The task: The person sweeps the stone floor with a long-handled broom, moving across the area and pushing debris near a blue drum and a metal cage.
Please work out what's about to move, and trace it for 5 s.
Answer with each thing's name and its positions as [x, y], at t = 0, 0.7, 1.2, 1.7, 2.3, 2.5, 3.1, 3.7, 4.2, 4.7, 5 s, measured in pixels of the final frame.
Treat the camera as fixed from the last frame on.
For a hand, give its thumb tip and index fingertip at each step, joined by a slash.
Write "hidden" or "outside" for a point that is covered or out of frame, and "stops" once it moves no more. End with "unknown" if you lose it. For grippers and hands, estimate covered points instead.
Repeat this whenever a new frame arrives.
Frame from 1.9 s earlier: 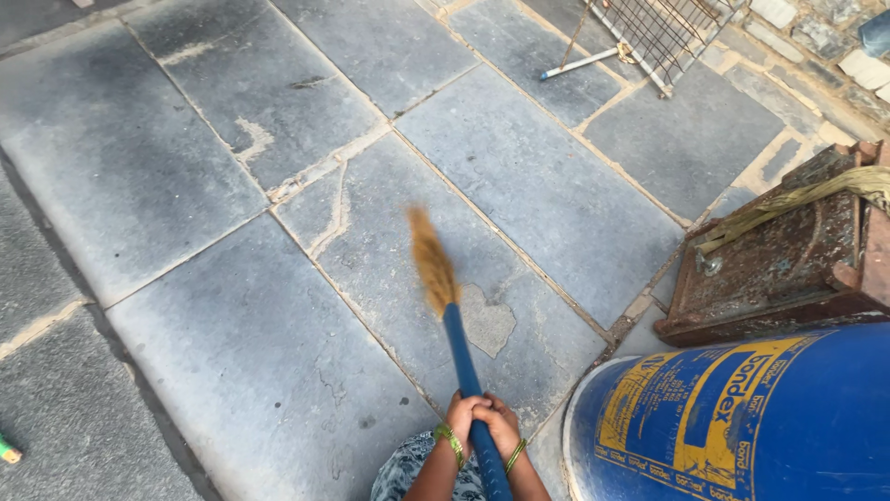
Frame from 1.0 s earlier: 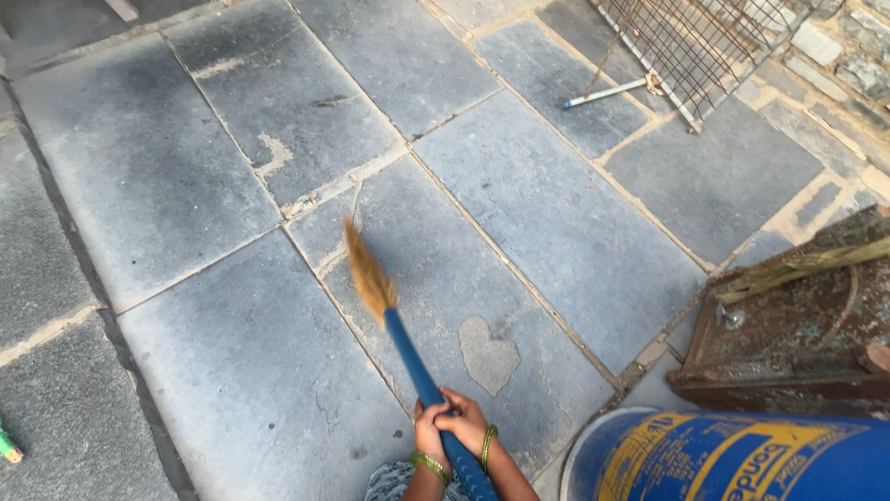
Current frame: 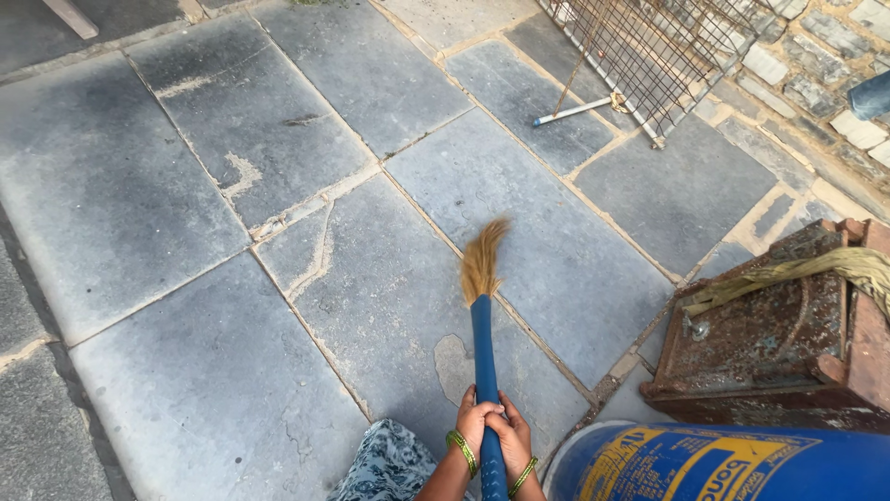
grass broom with blue handle: [483, 334] [360, 309] [388, 313] [437, 284] [370, 259] [360, 277] [430, 242] [454, 209] [413, 203] [468, 225] [509, 213]
left hand: [495, 405]/[478, 382] [397, 356]/[389, 348] [430, 354]/[417, 355] [453, 338]/[448, 331] [405, 306]/[399, 298] [395, 309]/[391, 307] [454, 280]/[447, 278] [464, 252]/[462, 247] [435, 236]/[430, 236] [483, 267]/[477, 270] [498, 257]/[500, 260]
right hand: [490, 413]/[497, 394] [393, 370]/[395, 346] [424, 366]/[419, 358] [444, 347]/[443, 336] [400, 319]/[404, 303] [393, 320]/[393, 309] [447, 296]/[450, 291] [455, 252]/[451, 248] [431, 242]/[427, 238] [472, 269]/[470, 267] [486, 248]/[490, 246]

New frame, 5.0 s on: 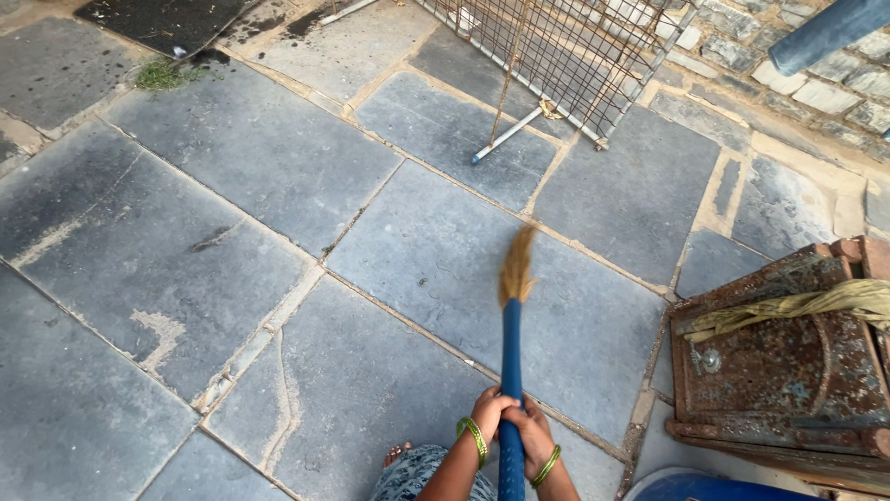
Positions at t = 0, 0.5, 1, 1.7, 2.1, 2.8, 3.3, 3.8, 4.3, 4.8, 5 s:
grass broom with blue handle: [512, 341] [407, 322] [447, 359] [417, 306] [376, 325] [490, 309] [408, 280] [465, 285] [521, 262] [448, 260] [471, 271]
left hand: [516, 400]/[515, 392] [430, 370]/[434, 384] [469, 396]/[471, 407] [437, 368]/[441, 366] [392, 368]/[406, 379] [474, 347]/[483, 358] [432, 335]/[439, 341] [473, 336]/[474, 346] [503, 318]/[504, 324] [465, 312]/[468, 316] [479, 318]/[481, 326]
right hand: [505, 410]/[505, 395] [417, 398]/[425, 368] [455, 415]/[456, 408] [422, 387]/[439, 356] [397, 395]/[406, 370] [471, 356]/[481, 348] [427, 354]/[436, 324] [470, 348]/[478, 331] [497, 324]/[520, 312] [463, 326]/[471, 305] [476, 331]/[485, 316]

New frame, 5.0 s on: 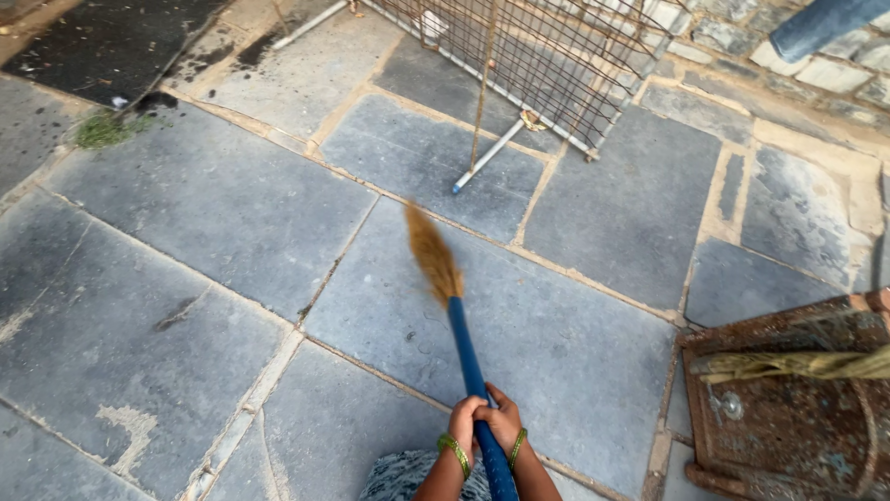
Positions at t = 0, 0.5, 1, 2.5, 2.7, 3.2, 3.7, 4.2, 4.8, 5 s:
grass broom with blue handle: [464, 340] [542, 335] [470, 282] [465, 299] [494, 314] [517, 291] [475, 321] [549, 325] [516, 330] [545, 338]
left hand: [479, 398]/[482, 405] [524, 389]/[526, 399] [471, 346]/[477, 348] [465, 354]/[463, 363] [484, 362]/[482, 374] [492, 357]/[498, 360] [480, 377]/[478, 395] [524, 375]/[524, 381] [521, 379]/[518, 397] [546, 390]/[545, 404]
right hand: [477, 413]/[486, 385] [520, 399]/[541, 383] [467, 356]/[484, 332] [457, 361]/[474, 345] [479, 373]/[499, 362] [484, 365]/[513, 349] [466, 391]/[483, 373] [513, 380]/[539, 374] [511, 396]/[525, 382] [536, 398]/[549, 387]

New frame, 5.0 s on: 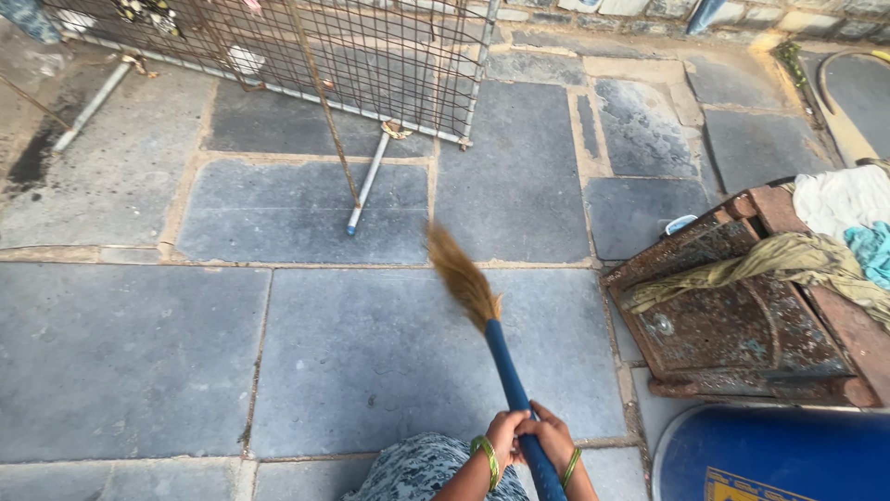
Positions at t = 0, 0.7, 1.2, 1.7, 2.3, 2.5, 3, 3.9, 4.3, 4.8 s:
grass broom with blue handle: [503, 358] [563, 356] [488, 382] [444, 325] [511, 437] [506, 465] [495, 457] [483, 363] [485, 331] [455, 382]
left hand: [526, 409]/[530, 422] [536, 402]/[541, 413] [465, 401]/[469, 416] [425, 354]/[433, 370] [464, 457]/[453, 445] [451, 494]/[447, 465] outside/[448, 497] [449, 449]/[438, 437] [443, 435]/[436, 418] [424, 471]/[420, 456]
right hand: [521, 426]/[526, 401] [532, 414]/[553, 406] [458, 412]/[461, 408] [418, 365]/[427, 353] [470, 445]/[473, 446] [472, 456]/[466, 461] [469, 449]/[456, 453] [464, 378]/[468, 381] [449, 374]/[469, 363] [427, 411]/[440, 409]

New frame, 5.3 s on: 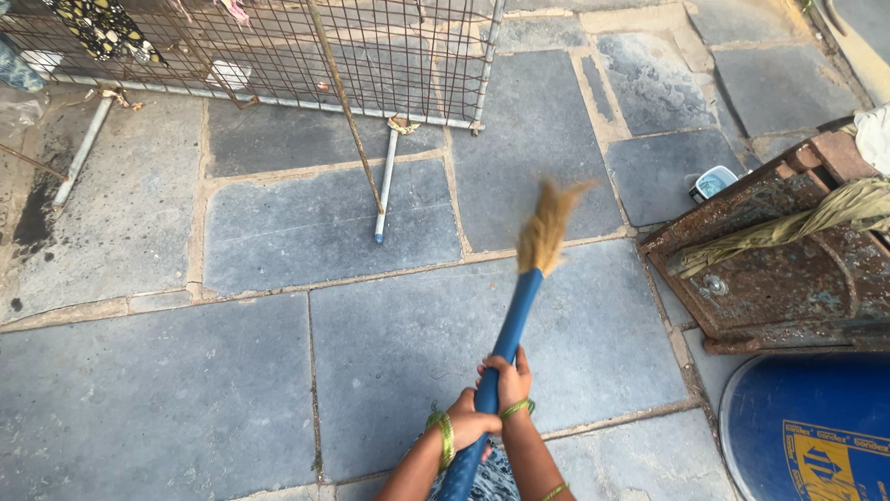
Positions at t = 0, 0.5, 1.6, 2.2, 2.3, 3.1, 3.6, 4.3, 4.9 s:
grass broom with blue handle: [516, 315] [482, 389] [551, 349] [553, 263] [530, 261] [569, 280] [503, 224] [513, 257] [478, 223]
left hand: [498, 424]/[483, 402] [448, 473]/[445, 474] [545, 415]/[538, 416] [570, 329]/[574, 356] [544, 317]/[570, 357] [562, 311]/[577, 346] [512, 278]/[542, 309] [515, 298]/[540, 322] [494, 283]/[529, 300]
right hand: [487, 357]/[499, 345] [446, 416]/[461, 411] [529, 366]/[535, 366] [543, 319]/[556, 297] [531, 325]/[543, 294] [562, 318]/[575, 308] [510, 284]/[522, 259] [519, 298]/[527, 283] [493, 273]/[501, 249]

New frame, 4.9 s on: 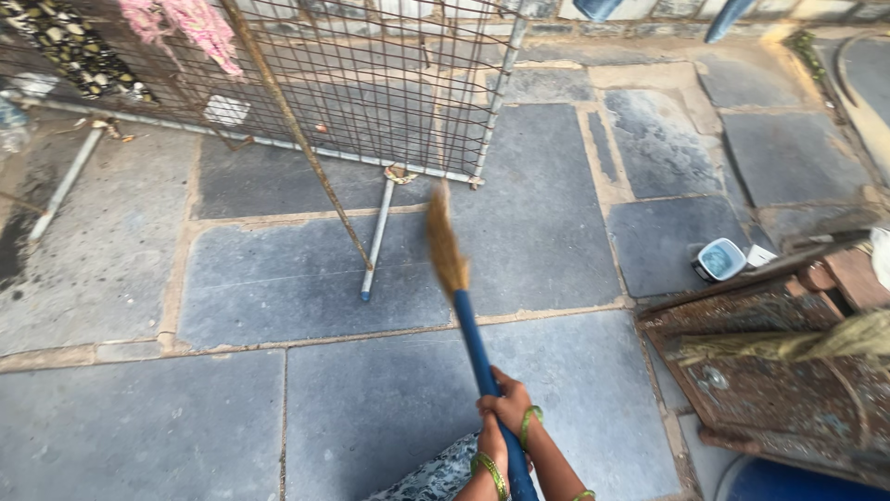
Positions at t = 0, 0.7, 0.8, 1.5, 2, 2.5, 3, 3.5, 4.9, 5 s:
grass broom with blue handle: [471, 334] [517, 305] [543, 301] [530, 330] [593, 306] [608, 348] [580, 309] [548, 269] [574, 261] [585, 289]
left hand: [484, 405]/[521, 427] [529, 351]/[547, 365] [549, 344]/[564, 360] [550, 387]/[583, 406] [595, 356]/[610, 379] [579, 367]/[581, 394] [562, 327]/[567, 352] [541, 300]/[543, 327] [554, 301]/[554, 324] [564, 313]/[559, 338]
right hand: [483, 401]/[494, 365] [522, 344]/[528, 323] [541, 336]/[548, 318] [553, 382]/[551, 356] [590, 349]/[600, 332] [580, 362]/[582, 368] [564, 319]/[565, 323] [538, 285]/[539, 286] [552, 289]/[555, 288] [558, 301]/[562, 304]

